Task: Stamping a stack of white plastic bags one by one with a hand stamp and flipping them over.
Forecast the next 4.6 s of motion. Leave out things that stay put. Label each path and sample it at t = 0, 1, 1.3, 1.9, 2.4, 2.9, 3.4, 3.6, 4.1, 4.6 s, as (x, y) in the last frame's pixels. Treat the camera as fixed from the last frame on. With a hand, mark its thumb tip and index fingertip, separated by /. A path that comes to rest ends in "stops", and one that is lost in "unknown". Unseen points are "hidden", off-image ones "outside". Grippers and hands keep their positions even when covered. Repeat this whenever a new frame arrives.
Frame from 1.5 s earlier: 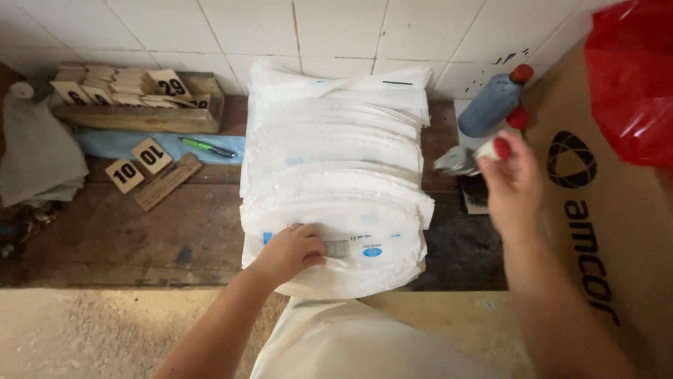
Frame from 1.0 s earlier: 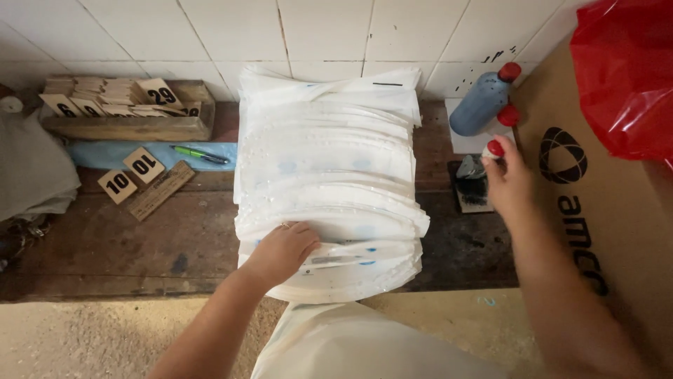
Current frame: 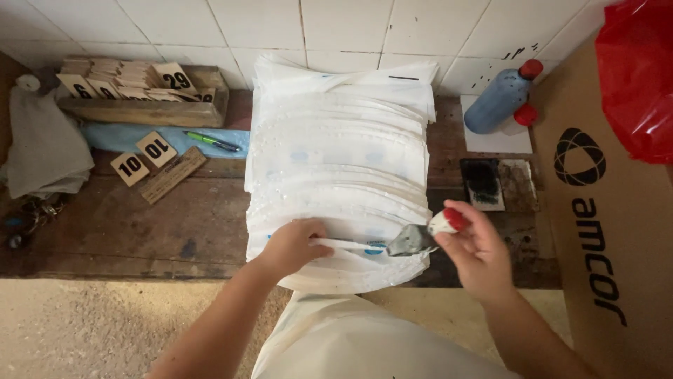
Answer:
hand stamp with red knob: (427, 233) (407, 217) (368, 232) (516, 149) (499, 157) (507, 159) (375, 217) (409, 193) (518, 153) (504, 159)
white plastic bag: (339, 246) (339, 223) hidden hidden hidden hidden hidden hidden hidden hidden
white plastic bag: hidden (339, 253) (339, 253) (341, 245) (342, 239) (340, 201) hidden hidden hidden hidden
left hand: (329, 252)/(323, 242) (326, 232)/(329, 232) (328, 214)/(323, 213) (331, 222)/(308, 235) (335, 246)/(335, 240) (329, 211)/(325, 211) (331, 265)/(336, 254) (329, 252)/(327, 247) (342, 280)/(361, 238) (332, 249)/(330, 246)
right hand: (439, 240)/(453, 202) (420, 218)/(431, 184) (369, 242)/(372, 219) (527, 152)/(549, 129) (498, 160)/(513, 138) (519, 157)/(549, 138) (375, 224)/(378, 196) (414, 193)/(428, 166) (523, 154)/(540, 130) (502, 159)/(520, 138)

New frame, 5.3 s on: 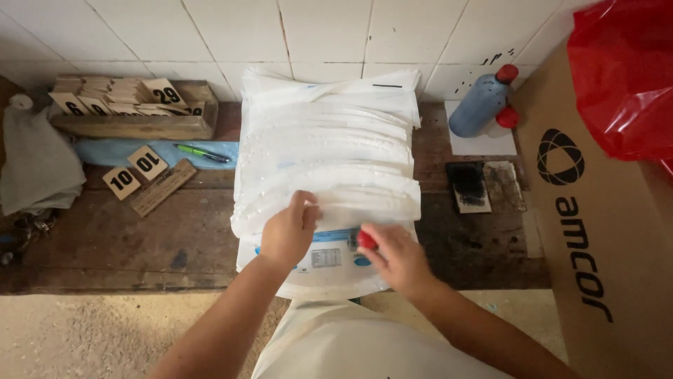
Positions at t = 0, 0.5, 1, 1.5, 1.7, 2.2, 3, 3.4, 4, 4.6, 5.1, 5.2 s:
hand stamp with red knob: (363, 240) (406, 203) (359, 230) (494, 155) (489, 158) (484, 156) (372, 224) (385, 244) (361, 237) (479, 169) (482, 168) (489, 163)
white plastic bag: (328, 258) (329, 254) (328, 218) hidden hidden hidden hidden hidden hidden hidden hidden hidden
white plastic bag: hidden hidden (333, 263) (331, 252) (332, 252) (332, 225) hidden hidden hidden hidden hidden hidden
white plastic bag: hidden hidden hidden hidden hidden (330, 257) (330, 257) (328, 231) hidden hidden hidden hidden
white plastic bag: hidden hidden hidden hidden hidden hidden hidden (332, 261) (332, 261) (332, 254) (332, 222) (331, 224)
left hand: (315, 210)/(313, 204) (313, 262)/(318, 259) (336, 242)/(337, 233) (308, 280)/(326, 260) (320, 263)/(321, 261) (308, 237)/(308, 232) (313, 280)/(315, 264) (314, 237)/(308, 240) (321, 292)/(325, 263) (324, 269)/(320, 264) (314, 237)/(314, 230) (314, 238)/(315, 226)
right hand: (360, 250)/(362, 226) (422, 201)/(433, 174) (359, 237)/(360, 214) (502, 158)/(516, 133) (495, 163)/(505, 140) (485, 159)/(497, 136) (375, 232)/(385, 202) (390, 258)/(401, 226) (358, 246)/(361, 222) (482, 172)/(506, 149) (482, 171)/(497, 151) (491, 165)/(509, 145)

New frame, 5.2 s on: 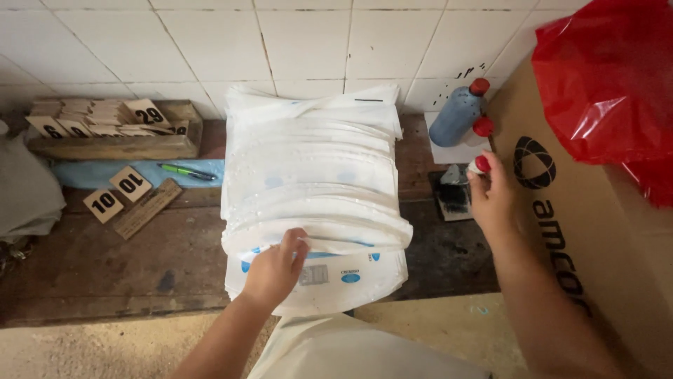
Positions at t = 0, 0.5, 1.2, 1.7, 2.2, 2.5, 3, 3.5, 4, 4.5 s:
hand stamp with red knob: (467, 171) (462, 171) (354, 237) (457, 179) (460, 172) (458, 168) (342, 256) (468, 171) (459, 166) (458, 172)
white plastic bag: (320, 276) (320, 276) (320, 276) (317, 263) (316, 232) hidden hidden hidden hidden hidden
white plastic bag: hidden hidden hidden hidden (318, 270) (318, 270) (318, 270) (318, 268) (318, 241) (312, 222)
left hand: (302, 252)/(302, 239) (303, 296)/(315, 254) (300, 299)/(306, 276) (304, 266)/(300, 268) (301, 242)/(299, 238) (307, 292)/(320, 250) (297, 300)/(306, 264) (305, 269)/(303, 266) (310, 250)/(308, 249) (315, 258)/(310, 229)
right hand: (469, 173)/(484, 152) (461, 177)/(473, 154) (357, 241)/(359, 214) (467, 187)/(487, 162) (459, 176)/(471, 156) (459, 171)/(472, 150) (342, 265)/(344, 240) (481, 173)/(498, 149) (459, 169)/(467, 146) (459, 173)/(471, 153)

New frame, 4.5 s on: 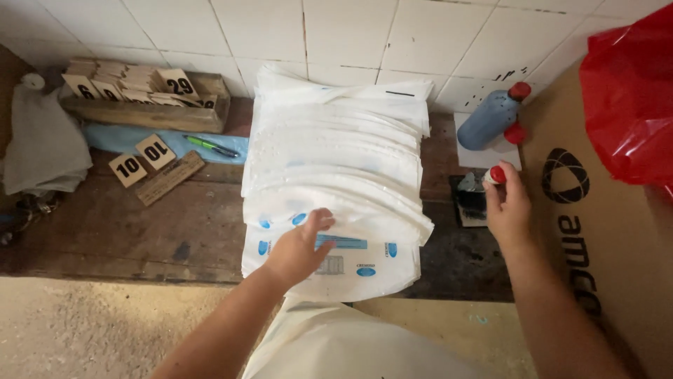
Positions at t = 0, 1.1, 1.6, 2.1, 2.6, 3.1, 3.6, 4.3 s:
hand stamp with red knob: (483, 180) (421, 227) (499, 189) (487, 179) (472, 196) (362, 252) (492, 191) (476, 261)
white plastic bag: (335, 262) (335, 262) (333, 262) (337, 224) hidden hidden hidden hidden
white plastic bag: hidden hidden hidden (335, 263) (335, 263) (335, 263) (335, 263) (333, 241)
left hand: (330, 249)/(329, 219) (309, 282)/(317, 267) (315, 261)/(309, 265) (320, 232)/(317, 228) (326, 275)/(344, 231) (306, 298)/(323, 245) (308, 286)/(316, 266) (319, 245)/(312, 245)
right hand: (484, 181)/(500, 162) (439, 237)/(454, 206) (510, 198)/(530, 175) (491, 182)/(506, 160) (483, 193)/(503, 170) (361, 261)/(362, 238) (505, 199)/(525, 175) (474, 251)/(483, 233)

